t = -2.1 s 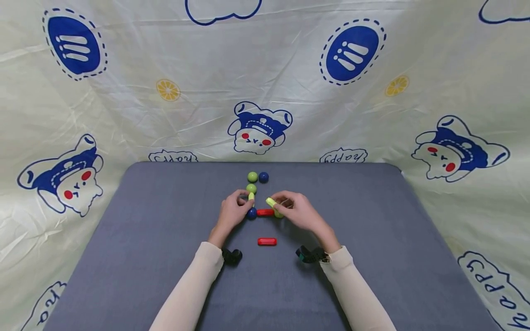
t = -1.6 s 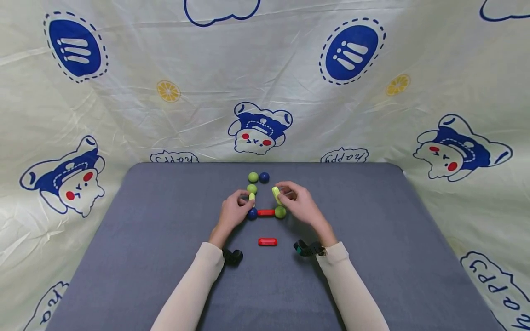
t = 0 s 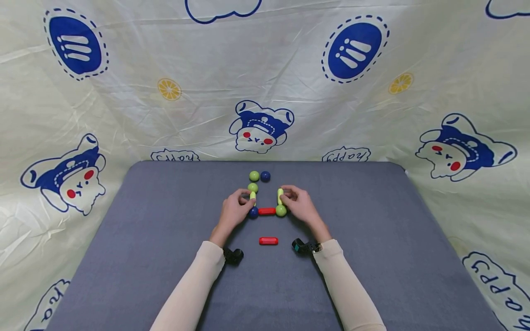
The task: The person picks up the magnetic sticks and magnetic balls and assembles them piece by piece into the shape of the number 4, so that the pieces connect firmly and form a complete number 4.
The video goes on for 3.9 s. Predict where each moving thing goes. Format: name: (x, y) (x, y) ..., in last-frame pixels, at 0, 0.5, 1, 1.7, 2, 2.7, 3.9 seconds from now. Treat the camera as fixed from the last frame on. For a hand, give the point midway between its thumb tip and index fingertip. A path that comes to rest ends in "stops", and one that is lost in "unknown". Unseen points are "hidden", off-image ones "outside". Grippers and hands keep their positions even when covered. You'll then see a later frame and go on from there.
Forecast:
blue magnetic ball: (266, 177) (266, 177) (266, 177) (266, 177) (266, 177) (265, 176) (277, 179)
right hand: (289, 192) (289, 193) (289, 193) (290, 193) (286, 187) (277, 174) (286, 177)

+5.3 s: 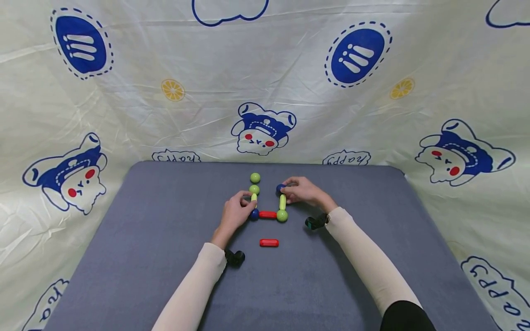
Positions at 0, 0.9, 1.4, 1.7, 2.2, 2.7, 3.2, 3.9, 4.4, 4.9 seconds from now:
left hand: (264, 198) (264, 198) (264, 198) (264, 198) (264, 198) (264, 198) (264, 198) (264, 198) (263, 208) (264, 212)
right hand: (290, 188) (290, 189) (292, 189) (298, 191) (305, 199) (301, 213) (293, 226) (284, 239) stops

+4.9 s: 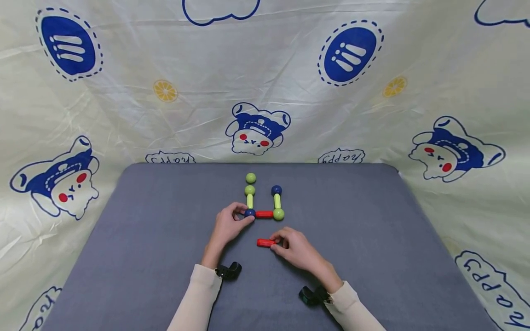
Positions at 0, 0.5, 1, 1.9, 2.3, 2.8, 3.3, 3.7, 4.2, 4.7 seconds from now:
red magnetic stick: (266, 243) (273, 237) (282, 231) (286, 225) (287, 225) (287, 222) (285, 224) (282, 226) stops
right hand: (280, 242) (286, 238) (294, 233) (299, 228) (300, 226) (301, 226) (296, 228) (292, 230) (293, 222) (289, 212)

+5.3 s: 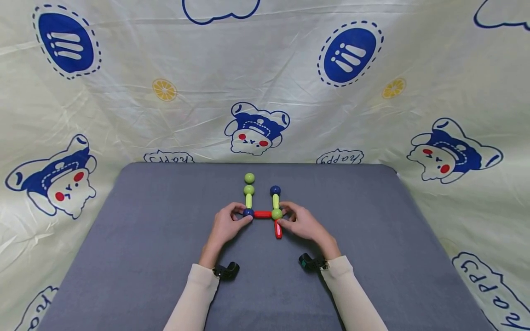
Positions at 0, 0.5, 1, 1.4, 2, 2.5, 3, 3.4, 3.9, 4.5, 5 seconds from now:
light green magnetic ball: (249, 178) (249, 178) (249, 178) (250, 178) (244, 174) (251, 184) (256, 201) (264, 213) (271, 227) (275, 238) (277, 241)
left hand: (259, 212) (252, 192) (255, 178) (260, 175) (253, 172) (259, 181) (264, 200) (273, 211) (280, 226) (284, 236) (286, 239)

